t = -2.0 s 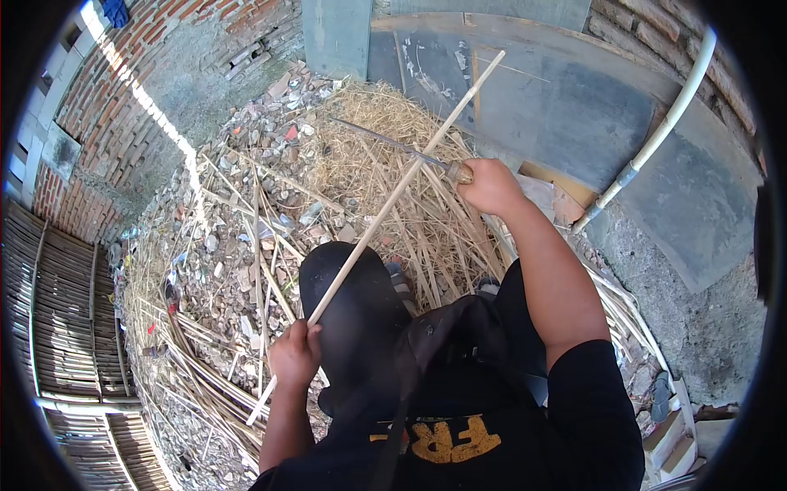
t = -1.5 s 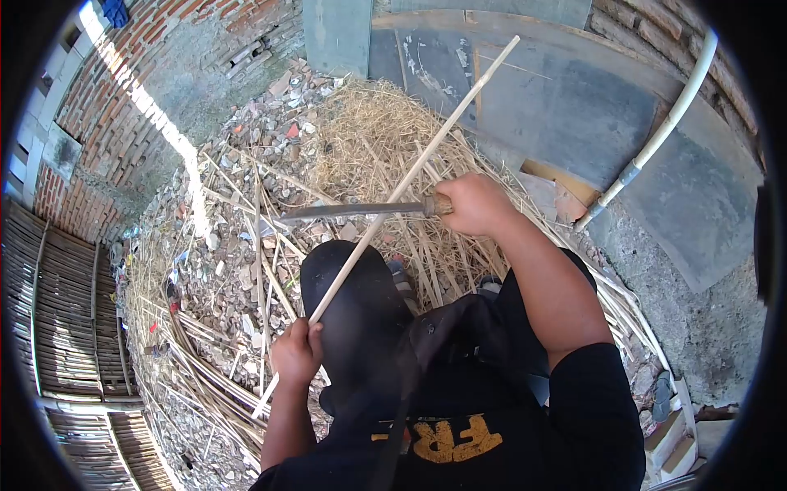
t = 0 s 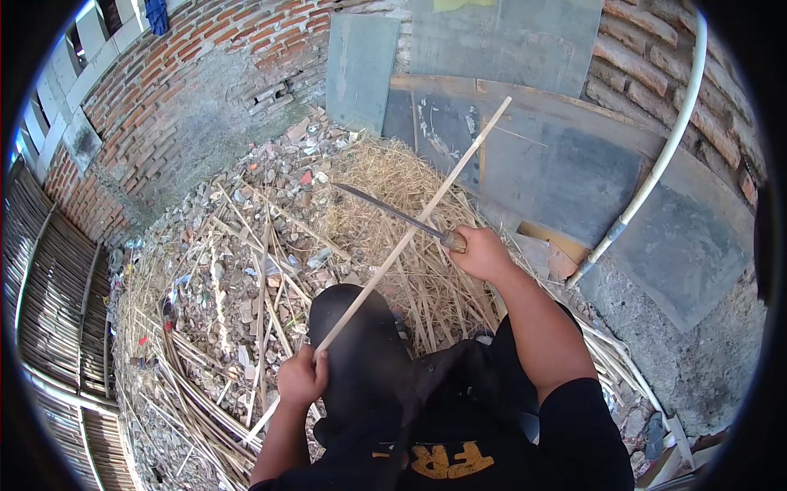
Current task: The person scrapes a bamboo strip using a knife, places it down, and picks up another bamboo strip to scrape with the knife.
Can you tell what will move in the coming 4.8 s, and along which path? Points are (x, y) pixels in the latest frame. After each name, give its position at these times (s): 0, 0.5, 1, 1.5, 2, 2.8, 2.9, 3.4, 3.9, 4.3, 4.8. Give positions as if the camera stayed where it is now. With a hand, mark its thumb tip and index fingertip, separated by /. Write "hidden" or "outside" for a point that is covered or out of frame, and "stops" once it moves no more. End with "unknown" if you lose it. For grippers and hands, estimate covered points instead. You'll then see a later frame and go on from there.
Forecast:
long thin bamboo strip: (385, 268) (384, 267) (385, 266) (383, 268) (378, 273) stops
long knife with wooden handle: (405, 217) (404, 218) (404, 218) (403, 219) (378, 262) (375, 258) (371, 258) (368, 269) (369, 279) (376, 256) (370, 275)
right hand: (452, 255)/(456, 241) (453, 256)/(458, 243) (452, 257)/(456, 242) (451, 257)/(455, 242) (444, 274)/(443, 264) (441, 273)/(438, 265) (436, 276)/(435, 268) (435, 280)/(433, 272) (437, 285)/(436, 275) (442, 275)/(440, 263) (436, 283)/(434, 272)

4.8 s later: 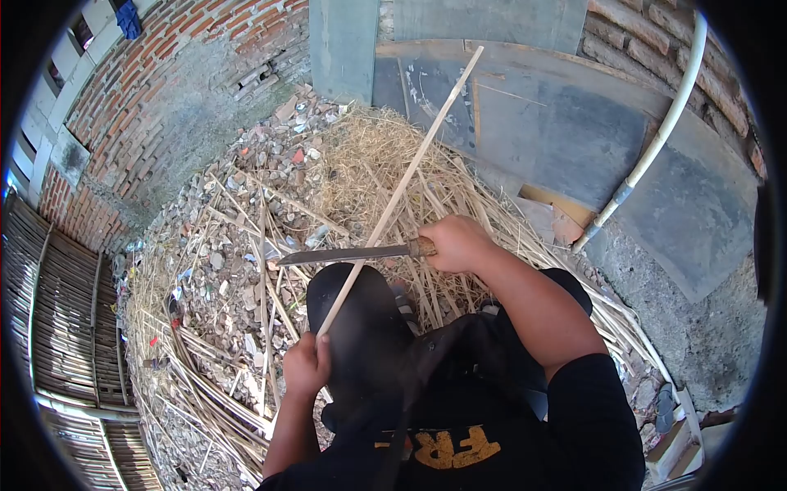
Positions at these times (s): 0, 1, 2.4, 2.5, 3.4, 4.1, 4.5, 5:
long knife with wooden handle: (364, 253) (360, 251) (366, 230) (364, 247) (362, 251) (363, 254) (377, 222) (393, 195)
right hand: (435, 256)/(432, 244) (433, 257)/(431, 246) (435, 247)/(434, 238) (437, 253)/(435, 242) (438, 252)/(434, 241) (437, 254)/(433, 243) (443, 244)/(438, 232) (452, 224)/(449, 213)

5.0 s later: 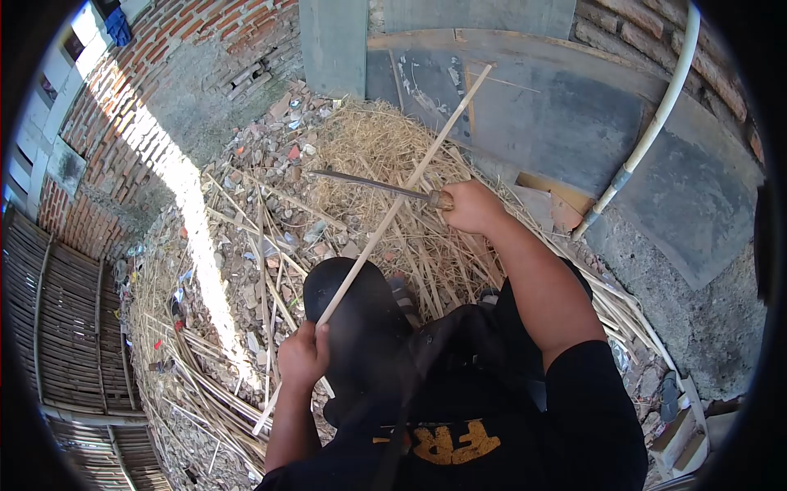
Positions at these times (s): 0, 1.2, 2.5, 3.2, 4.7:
long knife with wooden handle: (386, 187) (361, 237) (367, 223) (366, 210) (370, 226)
right hand: (447, 214)/(444, 203) (436, 242)/(432, 231) (439, 235)/(431, 224) stops

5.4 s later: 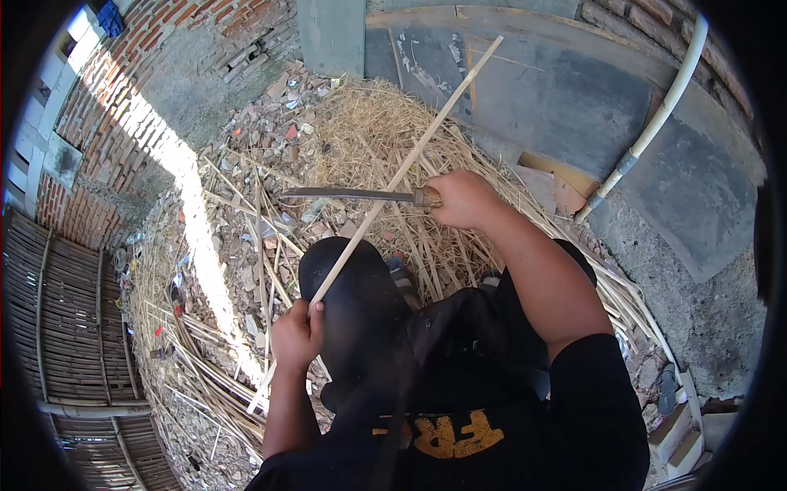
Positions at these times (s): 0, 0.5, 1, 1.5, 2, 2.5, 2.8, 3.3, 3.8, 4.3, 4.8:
long knife with wooden handle: (366, 194) (375, 182) (371, 183) (370, 187) (369, 187) (369, 187) (368, 187) (366, 186) (367, 185) (396, 154) (436, 128)
right hand: (442, 211)/(438, 200) (436, 204)/(445, 198) (437, 205)/(440, 196) (437, 208)/(439, 198) (438, 208)/(440, 199) (438, 208)/(439, 200) (437, 208)/(438, 200) (439, 204)/(438, 190) (437, 208)/(436, 196) (450, 190)/(454, 179) (467, 173)/(467, 164)

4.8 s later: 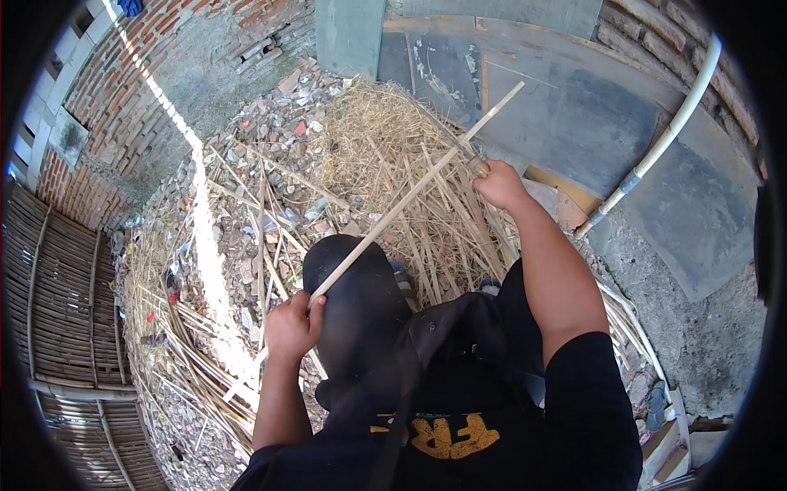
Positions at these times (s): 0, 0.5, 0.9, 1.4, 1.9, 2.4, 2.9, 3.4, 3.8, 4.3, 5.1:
long thin bamboo strip: (379, 228) (374, 220) (388, 209) (398, 231) (399, 237) (387, 242) (384, 245) (385, 246) (378, 250) (382, 243) (381, 243)
long knife with wooden handle: (450, 135) (414, 149) (447, 103) (462, 94) (405, 130) (398, 203) (398, 192) (395, 196) (421, 150) (390, 194) (397, 181)
left hand: (319, 299)/(305, 311) (321, 296)/(308, 311) (320, 304)/(308, 317) (312, 330)/(301, 335) (331, 323)/(317, 325) (329, 325)/(317, 336) stops
right hand: (477, 181)/(477, 173) (468, 188)/(469, 178) (460, 172)/(474, 160) (455, 175)/(461, 170) (442, 201)/(445, 191) (457, 219)/(463, 202) (459, 211)/(461, 199) (457, 216)/(462, 202) (467, 190)/(472, 178) (455, 215)/(457, 200) (457, 208)/(458, 190)

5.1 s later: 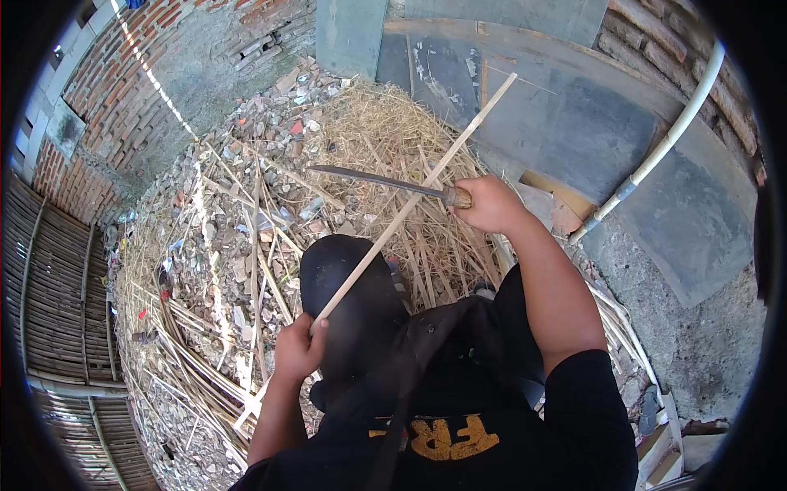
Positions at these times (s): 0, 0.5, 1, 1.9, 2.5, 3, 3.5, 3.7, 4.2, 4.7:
long knife with wooden handle: (396, 183) (397, 183) (395, 182) (395, 181) (395, 180) (393, 183) (405, 165) (392, 201) (393, 199) (437, 139)
right hand: (455, 211)/(456, 193) (456, 212)/(457, 195) (454, 211)/(456, 198) (451, 214)/(454, 197) (450, 213)/(453, 195) (452, 212)/(454, 194) (460, 203)/(462, 189) (461, 217)/(464, 203) (464, 212)/(463, 200) (481, 186)/(484, 175)

